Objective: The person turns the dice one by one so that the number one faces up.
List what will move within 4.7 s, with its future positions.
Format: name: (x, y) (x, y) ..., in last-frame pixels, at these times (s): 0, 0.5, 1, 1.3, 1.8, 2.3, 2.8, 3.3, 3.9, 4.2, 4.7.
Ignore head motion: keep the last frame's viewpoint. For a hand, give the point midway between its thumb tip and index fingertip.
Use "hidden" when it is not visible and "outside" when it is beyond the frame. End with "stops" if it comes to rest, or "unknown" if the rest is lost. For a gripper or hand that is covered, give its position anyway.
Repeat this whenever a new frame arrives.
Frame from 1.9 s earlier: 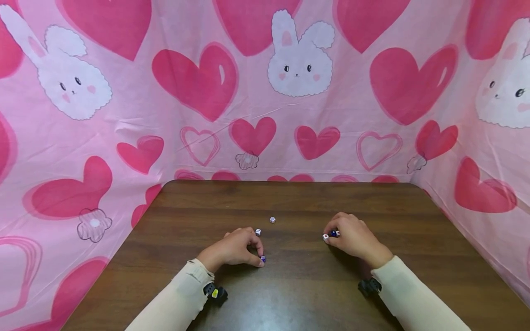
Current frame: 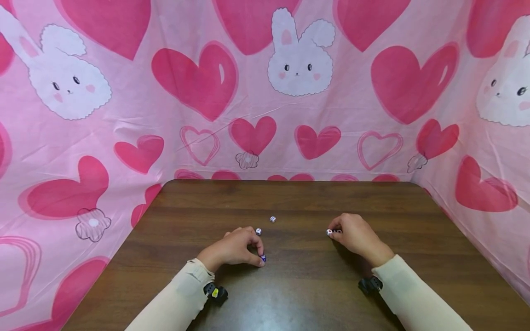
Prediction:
white die: (272, 219) (272, 219) (272, 219) (272, 219) (272, 219) (271, 220) (277, 225) (285, 237) (296, 253) (302, 263) (303, 265)
right hand: (330, 236) (325, 236) (301, 233) (288, 229) (274, 223) (271, 224) (277, 231) (291, 242) (303, 257) (307, 268) (307, 271)

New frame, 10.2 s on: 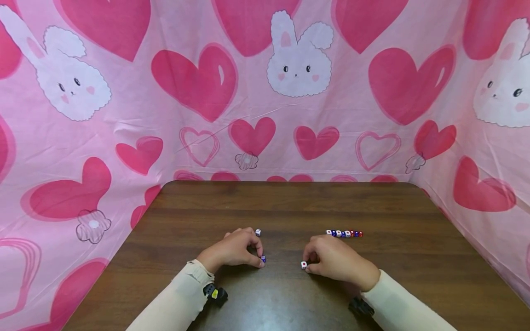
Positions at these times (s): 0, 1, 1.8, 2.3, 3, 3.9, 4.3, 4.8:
white die: (304, 265) (313, 236) (316, 232) (319, 232) (322, 233) stops
right hand: (307, 271) (315, 240) (318, 236) (321, 236) (324, 236) stops

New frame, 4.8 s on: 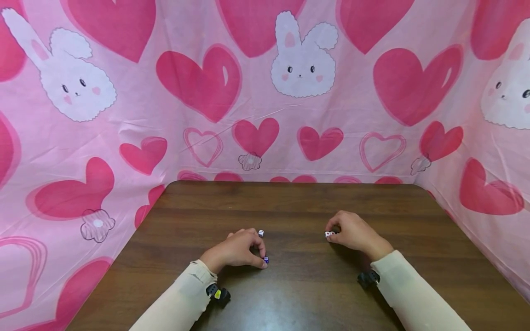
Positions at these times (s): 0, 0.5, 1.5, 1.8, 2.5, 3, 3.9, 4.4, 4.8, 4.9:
white die: (261, 233) (261, 233) (261, 235) (262, 236) (292, 241) (306, 260) (313, 271) stops
right hand: (328, 239) (313, 239) (260, 238) (263, 240) (294, 248) (310, 267) (313, 277) stops

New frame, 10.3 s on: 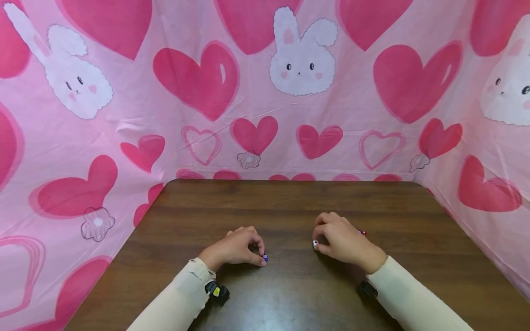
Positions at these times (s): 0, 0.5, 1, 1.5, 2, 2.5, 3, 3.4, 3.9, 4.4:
white die: (316, 244) (319, 234) stops
right hand: (316, 249) (320, 239) (322, 237) (324, 237) (332, 237) (354, 237) (363, 237) stops

